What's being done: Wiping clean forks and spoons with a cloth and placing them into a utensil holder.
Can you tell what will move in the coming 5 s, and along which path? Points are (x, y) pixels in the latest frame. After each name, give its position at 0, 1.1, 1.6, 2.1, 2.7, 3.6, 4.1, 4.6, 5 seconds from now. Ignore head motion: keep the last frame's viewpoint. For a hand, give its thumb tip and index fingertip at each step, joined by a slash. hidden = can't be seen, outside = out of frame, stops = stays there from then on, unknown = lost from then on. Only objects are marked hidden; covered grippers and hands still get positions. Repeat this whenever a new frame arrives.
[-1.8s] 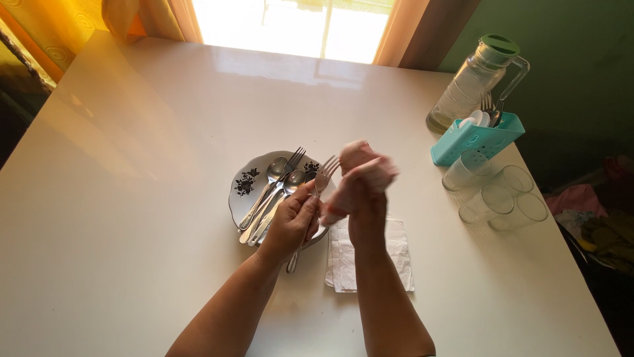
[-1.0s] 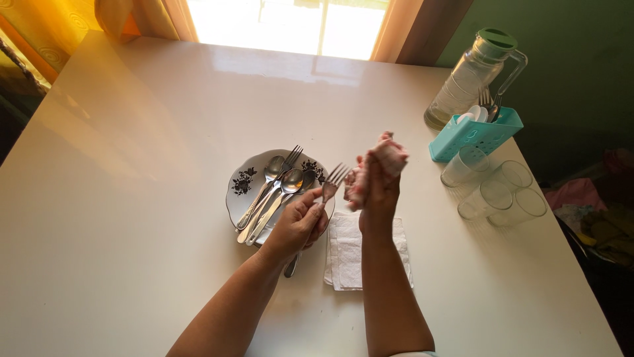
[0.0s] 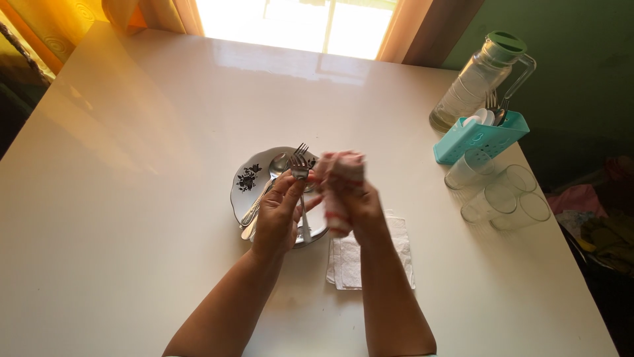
red and white checked cloth: (341, 186) (308, 211) (312, 210) (306, 218) (342, 190) (350, 191) (392, 208) (535, 201) (596, 159)
metal fork: (302, 196) (293, 186) (303, 194) (272, 183) (277, 189) (326, 229) (370, 235) (481, 199) (548, 156)
left hand: (301, 185)/(310, 178) (285, 179)/(295, 171) (294, 187)/(305, 177) (257, 170)/(267, 160) (266, 170)/(277, 165) (335, 206)/(346, 203) (368, 209)/(372, 207) (479, 177)/(476, 176) (546, 135)/(546, 132)
right hand: (340, 182)/(332, 172) (303, 210)/(299, 198) (306, 208)/(301, 196) (305, 219)/(295, 200) (339, 185)/(335, 179) (342, 182)/(347, 166) (380, 202)/(387, 183) (528, 195)/(549, 168) (589, 150)/(617, 126)

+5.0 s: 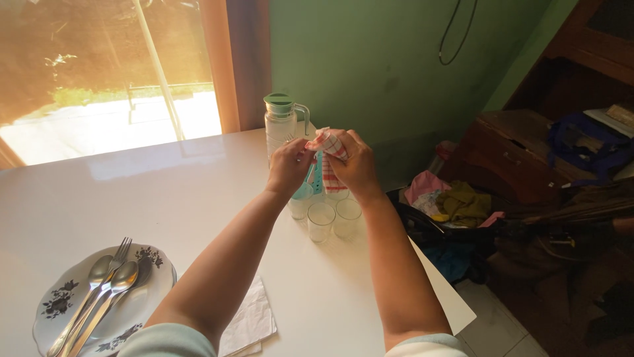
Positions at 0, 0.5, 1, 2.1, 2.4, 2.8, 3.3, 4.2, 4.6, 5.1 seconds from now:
red and white checked cloth: (331, 157) (335, 132) (350, 151) (307, 186) (263, 207) (201, 237) (181, 254) (178, 255) (169, 261) (182, 256)
metal fork: (314, 164) (321, 136) (308, 142) (321, 148) stops
metal fork: hidden hidden hidden hidden hidden hidden hidden (130, 284) (126, 285) (102, 291)
metal fork: (100, 289) (100, 289) (100, 289) (100, 289) (100, 289) (100, 289) (100, 289) (100, 289) (114, 270) (90, 272)
left hand: (313, 148)/(314, 146) (320, 127)/(322, 120) (307, 139)/(309, 143) (261, 184)/(263, 176) (185, 213)/(186, 210) (107, 272)/(106, 272) (139, 277)/(130, 277) (136, 282)/(131, 274) (136, 280)/(130, 271) (117, 272)/(118, 263)
right hand: (327, 152)/(326, 132) (337, 133)/(335, 111) (348, 144)/(356, 128) (303, 176)/(308, 167) (256, 196)/(259, 184) (192, 229)/(193, 217) (173, 248)/(171, 231) (171, 248)/(168, 233) (161, 254)/(160, 243) (174, 248)/(172, 240)

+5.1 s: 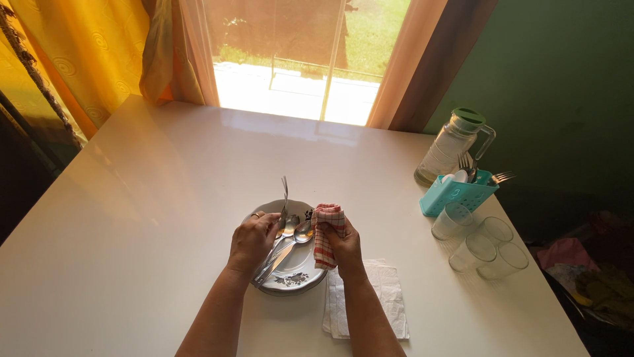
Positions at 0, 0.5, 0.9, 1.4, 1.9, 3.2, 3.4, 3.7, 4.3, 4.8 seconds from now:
red and white checked cloth: (328, 233) (327, 232) (334, 230) (337, 227) (337, 228) (318, 226) (337, 224) (356, 217) (335, 234) (336, 228)
metal fork: (263, 235) (257, 228) (255, 222) (254, 245) (261, 248) (294, 262) (302, 268) (302, 261) (306, 275) (301, 258)
metal fork: (281, 220) (282, 217) (280, 198) (282, 216) (284, 236) stops
left hand: (278, 225)/(279, 217) (280, 215)/(280, 210) (275, 209)/(276, 204) (268, 241)/(274, 238) (261, 253)/(263, 252) (307, 241)/(318, 239) (317, 253)/(329, 246) (310, 243)/(321, 237) (322, 258)/(336, 255) (308, 242)/(318, 233)
right hand: (325, 224)/(323, 215) (326, 222)/(324, 213) (332, 220)/(329, 212) (334, 218)/(334, 210) (333, 219)/(333, 210) (318, 229)/(318, 213) (339, 223)/(340, 209) (360, 218)/(360, 207) (335, 223)/(331, 217) (334, 224)/(336, 212)

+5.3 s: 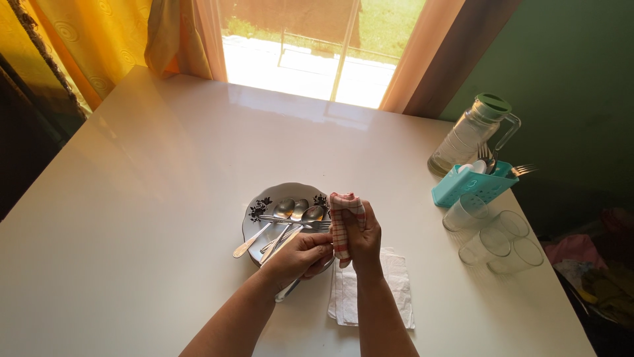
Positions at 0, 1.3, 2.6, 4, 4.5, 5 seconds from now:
red and white checked cloth: (345, 220) (348, 218) (376, 211) (332, 220) (333, 232) (367, 221)
metal fork: (310, 262) (313, 242) (312, 240) (304, 244) (308, 246) (311, 234)
left hand: (330, 244)/(345, 244) (329, 239)/(331, 237) (325, 235)/(331, 228) (323, 242)/(325, 228) (319, 250)/(327, 242) (320, 240)/(331, 222)
right hand: (347, 210)/(342, 200) (345, 215)/(344, 206) (371, 207)/(368, 205) (322, 232)/(330, 203) (348, 232)/(335, 214) (367, 217)/(368, 204)

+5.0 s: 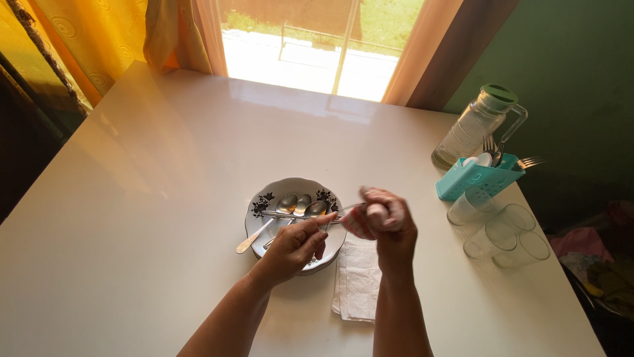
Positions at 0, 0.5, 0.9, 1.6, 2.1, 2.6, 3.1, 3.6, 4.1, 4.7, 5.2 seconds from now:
red and white checked cloth: (372, 215) (347, 221) (361, 218) (351, 220) (384, 215) (352, 224) (383, 215) (349, 225) (381, 214) (354, 216) (402, 208)
metal fork: (315, 229) (312, 240) (317, 245) (315, 243) (314, 238) (316, 243) (317, 240) (316, 248) (325, 259) (318, 265) (322, 253)
left hand: (324, 235)/(335, 216) (328, 237)/(334, 233) (331, 240)/(341, 229) (329, 239)/(337, 227) (327, 237)/(333, 228) (331, 241)/(339, 230) (331, 239)/(335, 233) (333, 245)/(341, 231) (340, 249)/(350, 235) (334, 248)/(344, 236) (333, 238)/(341, 236)
right hand: (372, 211)/(373, 199) (342, 218)/(338, 208) (350, 216)/(360, 201) (347, 218)/(347, 206) (376, 213)/(372, 203) (344, 221)/(345, 208) (374, 211)/(382, 201) (342, 221)/(342, 208) (377, 206)/(389, 196) (347, 219)/(348, 205) (391, 204)/(391, 199)

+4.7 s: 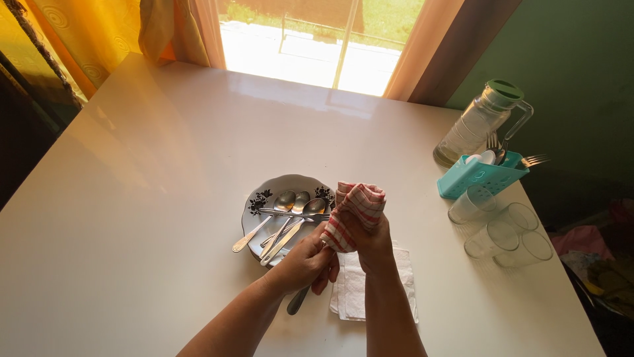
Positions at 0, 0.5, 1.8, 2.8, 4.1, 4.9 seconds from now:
red and white checked cloth: (354, 213) (402, 206) (326, 243) (324, 234) (348, 219) (365, 210)
metal fork: (317, 264) (321, 251) (305, 217) (320, 222) (278, 214) (302, 232)
left hand: (333, 246)/(344, 234) (332, 236)/(340, 234) (290, 208)/(290, 201) (309, 217)/(316, 205) (262, 191)/(281, 183) (293, 204)/(319, 212)
right hand: (346, 216)/(348, 202) (391, 202)/(391, 196) (318, 247)/(316, 225) (321, 238)/(318, 216) (341, 222)/(342, 208) (361, 207)/(357, 200)

